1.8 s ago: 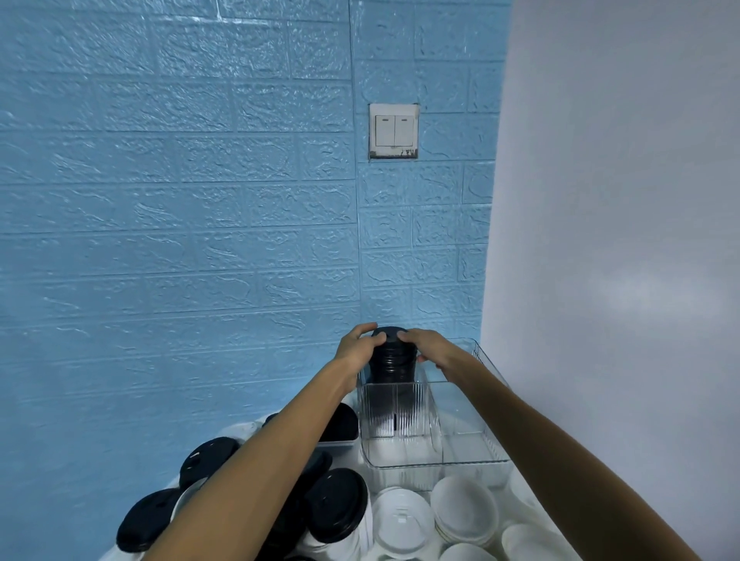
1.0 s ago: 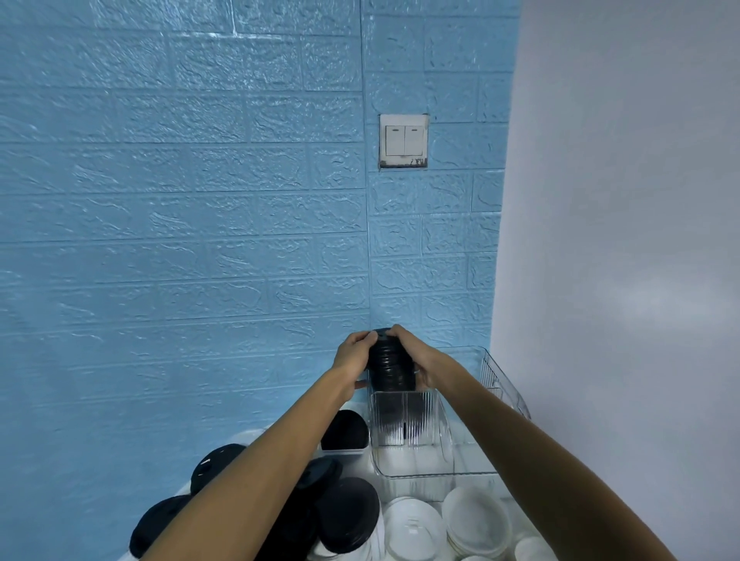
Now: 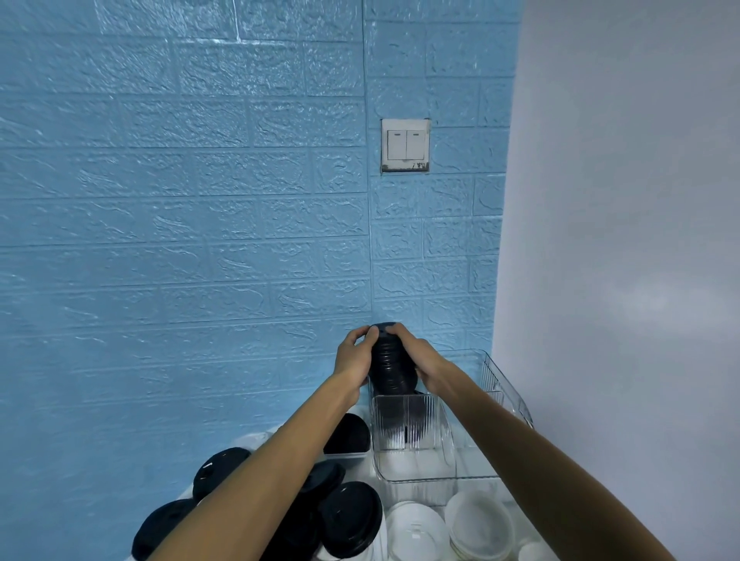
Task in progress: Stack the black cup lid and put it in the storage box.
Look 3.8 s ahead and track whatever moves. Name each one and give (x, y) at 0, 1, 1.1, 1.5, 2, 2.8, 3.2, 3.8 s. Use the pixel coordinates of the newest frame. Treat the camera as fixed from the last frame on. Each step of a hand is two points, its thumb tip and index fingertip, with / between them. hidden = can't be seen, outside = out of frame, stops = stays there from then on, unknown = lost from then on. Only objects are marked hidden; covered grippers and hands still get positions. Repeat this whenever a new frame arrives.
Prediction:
left hand: (374, 327)/(374, 327) (385, 328)/(382, 333) (388, 330)/(380, 333) (414, 357)/(376, 325) (416, 351)/(378, 322) (406, 361)/(359, 320) (374, 313)/(335, 295) (209, 521)/(208, 436)
right hand: (384, 328)/(380, 350) (395, 337)/(386, 362) (393, 333)/(389, 360) (402, 320)/(408, 330) (405, 315)/(403, 320) (412, 313)/(412, 318) (399, 287)/(402, 291) outside/(293, 487)

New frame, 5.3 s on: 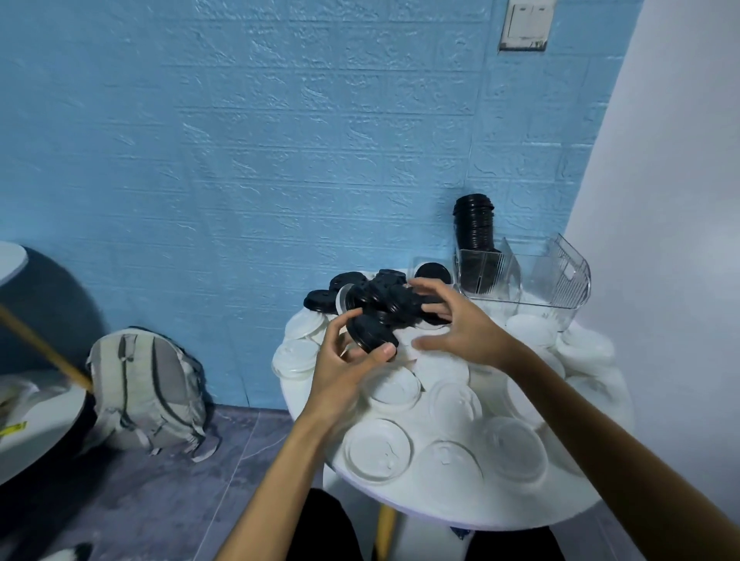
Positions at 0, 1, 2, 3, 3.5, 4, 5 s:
black cup lid: (371, 334) (379, 319) (399, 330) (333, 339) (338, 340) (357, 338) (349, 334)
black cup lid: (435, 310) (386, 284) (390, 311) (320, 326) (327, 329) (348, 328) hidden
black cup lid: hidden hidden hidden (375, 317) (387, 324) (409, 297) (342, 322)
left hand: (402, 353)/(371, 312) (409, 330)/(369, 292) (431, 344)/(386, 291) (355, 346)/(322, 307) (356, 350)/(326, 310) (387, 355)/(351, 304) (372, 349)/(344, 316)
right hand: (411, 347)/(407, 285) (379, 300)/(376, 265) (389, 318)/(370, 299) (357, 335)/(377, 312) (386, 328)/(388, 318) (397, 316)/(398, 292) (379, 320)/(379, 298)

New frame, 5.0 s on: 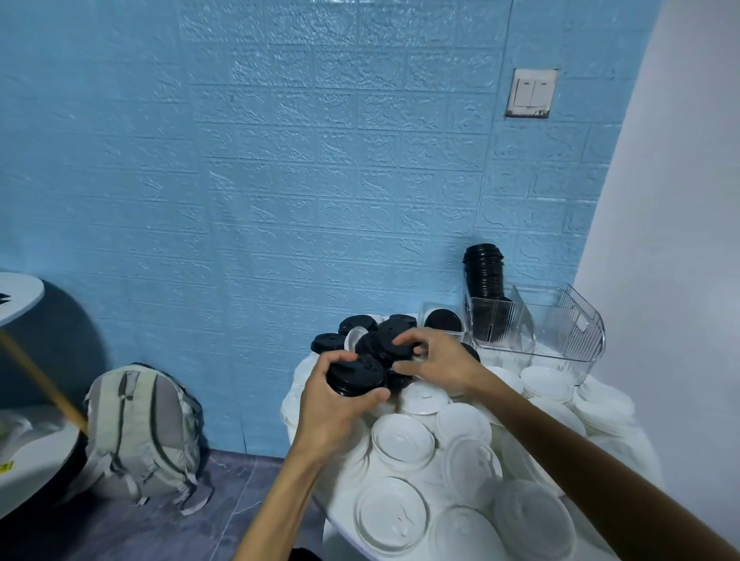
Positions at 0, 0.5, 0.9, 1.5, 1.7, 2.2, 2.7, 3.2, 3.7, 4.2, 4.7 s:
black cup lid: (355, 378) (345, 379) (360, 382) (378, 384) (382, 386) (378, 383) (383, 379) (375, 386) (363, 380) (374, 378) (371, 380)
black cup lid: (398, 381) (392, 378) (393, 358) (379, 374) (383, 377) (378, 375) hidden hidden hidden hidden hidden
black cup lid: (469, 354) (469, 354) (469, 354) (469, 354) (469, 354) (453, 354) (389, 359) (378, 375) (361, 365) (373, 365) hidden
black cup lid: hidden (428, 342) (428, 342) (428, 342) (428, 342) (428, 342) (427, 341) (425, 340) (424, 338) (422, 322) (375, 368)
left hand: (386, 400)/(358, 364) (377, 400)/(343, 379) (401, 401)/(359, 373) (416, 406)/(386, 357) (425, 405)/(389, 358) (417, 402)/(384, 371) (422, 397)/(376, 331) (412, 395)/(379, 355) (398, 392)/(367, 359) (412, 391)/(372, 341) (406, 394)/(373, 347)
right hand: (393, 369)/(392, 346) (401, 386)/(391, 387) (387, 346)/(390, 334) (368, 367)/(377, 360) (370, 369)/(382, 360) (435, 369)/(450, 340) (379, 383)/(380, 353) (376, 379)/(376, 364) (408, 348)/(417, 339) (400, 340)/(403, 326) (371, 387)/(371, 373)

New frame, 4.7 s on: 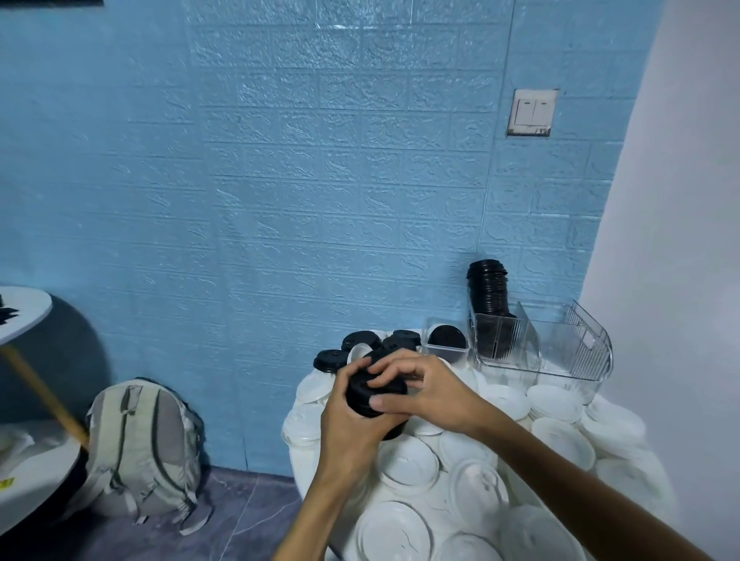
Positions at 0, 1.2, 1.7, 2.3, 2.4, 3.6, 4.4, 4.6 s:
black cup lid: (373, 399) (354, 391) (351, 387) (326, 380) (325, 380) (321, 381) (332, 384) (353, 386)
black cup lid: (399, 345) (393, 330) (350, 372) (325, 367) (325, 367) hidden hidden hidden
black cup lid: (379, 361) (379, 361) (381, 361) (383, 362) (381, 363) (319, 367) (331, 371) hidden
black cup lid: hidden hidden hidden (374, 377) (374, 377) (374, 377) (389, 333) (354, 352)
left hand: (409, 414)/(376, 365) (386, 399)/(352, 362) (389, 401)/(342, 344) (360, 390)/(321, 354) (361, 390)/(321, 354) (356, 384)/(317, 352) (366, 394)/(330, 355) (389, 397)/(348, 344)
right hand: (373, 407)/(373, 393) (370, 343)/(397, 315) (327, 390)/(336, 357) (365, 364)/(380, 358) (362, 374)/(379, 362) (350, 348)/(365, 332) (382, 352)/(382, 322) (357, 376)/(343, 335)

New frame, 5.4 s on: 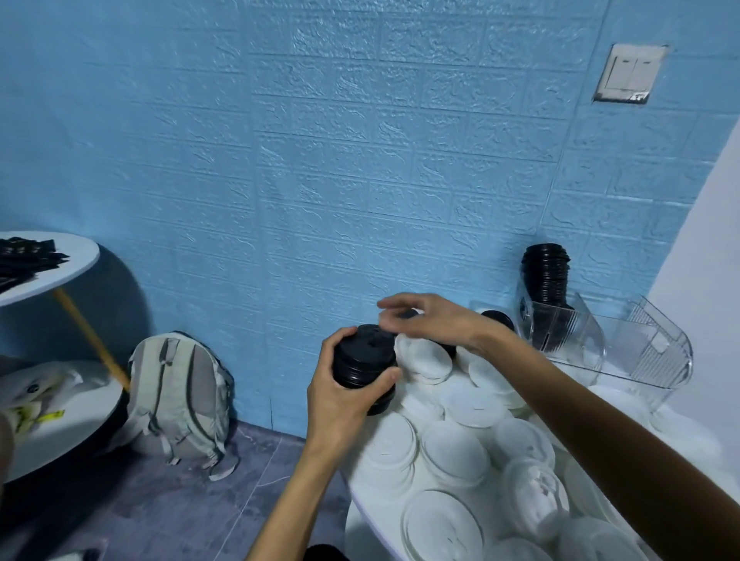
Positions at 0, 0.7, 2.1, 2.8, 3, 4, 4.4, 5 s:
black cup lid: (364, 362) (321, 357) (357, 326) (368, 334) (371, 336) (366, 334) (365, 327) (388, 334)
black cup lid: (367, 345) (320, 341) hidden hidden hidden hidden hidden hidden
black cup lid: (370, 335) (371, 335) (358, 307) (368, 315) hidden hidden hidden hidden
black cup lid: hidden hidden (399, 326) (375, 290) (373, 315) (367, 316) (366, 310) hidden
black cup lid: hidden (430, 326) (430, 326) hidden hidden (442, 331) (445, 336) (403, 301)
left hand: (402, 374)/(361, 333) (349, 365)/(314, 328) (391, 330)/(351, 293) (397, 338)/(360, 294) (404, 343)/(362, 306) (395, 341)/(355, 297) (397, 335)/(355, 291) (426, 342)/(381, 286)
right hand: (380, 326)/(377, 308) (354, 343)/(361, 324) (380, 306)/(393, 292) (368, 304)/(366, 286) (363, 328)/(361, 298) (424, 337)/(442, 322) (432, 334)/(445, 323) (401, 308)/(393, 284)

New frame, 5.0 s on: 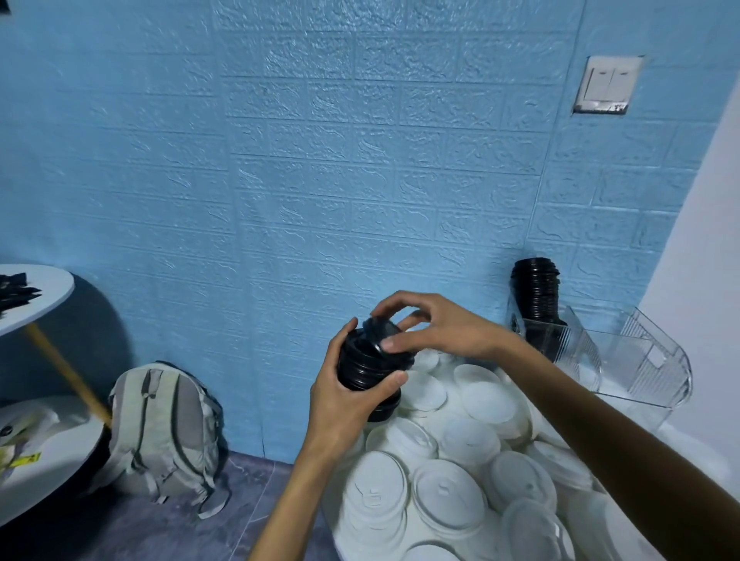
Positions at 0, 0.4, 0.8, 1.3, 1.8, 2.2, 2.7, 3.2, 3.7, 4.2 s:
black cup lid: (371, 372) (374, 373) (380, 372) (379, 368) (351, 358) (349, 356) (425, 348) (538, 348) (594, 348) (632, 360)
black cup lid: (385, 337) (376, 347) (381, 349) (380, 341) (351, 332) (350, 329) hidden hidden hidden hidden
black cup lid: (437, 337) (437, 337) (437, 337) (437, 337) (438, 339) (430, 315) (434, 309) (564, 308) (620, 310) (666, 319)
left hand: (411, 380)/(362, 319) (417, 383)/(362, 321) (422, 381)/(373, 329) (414, 384)/(371, 331) (381, 368)/(342, 323) (377, 365)/(340, 321) (463, 360)/(411, 295) (600, 376)/(522, 280) (639, 364)/(587, 303) (638, 299)/(618, 323)
right hand: (384, 343)/(375, 317) (367, 344)/(367, 329) (366, 348)/(375, 332) (425, 315)/(436, 310) (420, 330)/(441, 319) (417, 317)/(432, 306) (427, 311)/(418, 294) (540, 302)/(522, 285) (607, 300)/(569, 309) (648, 318)/(625, 320)

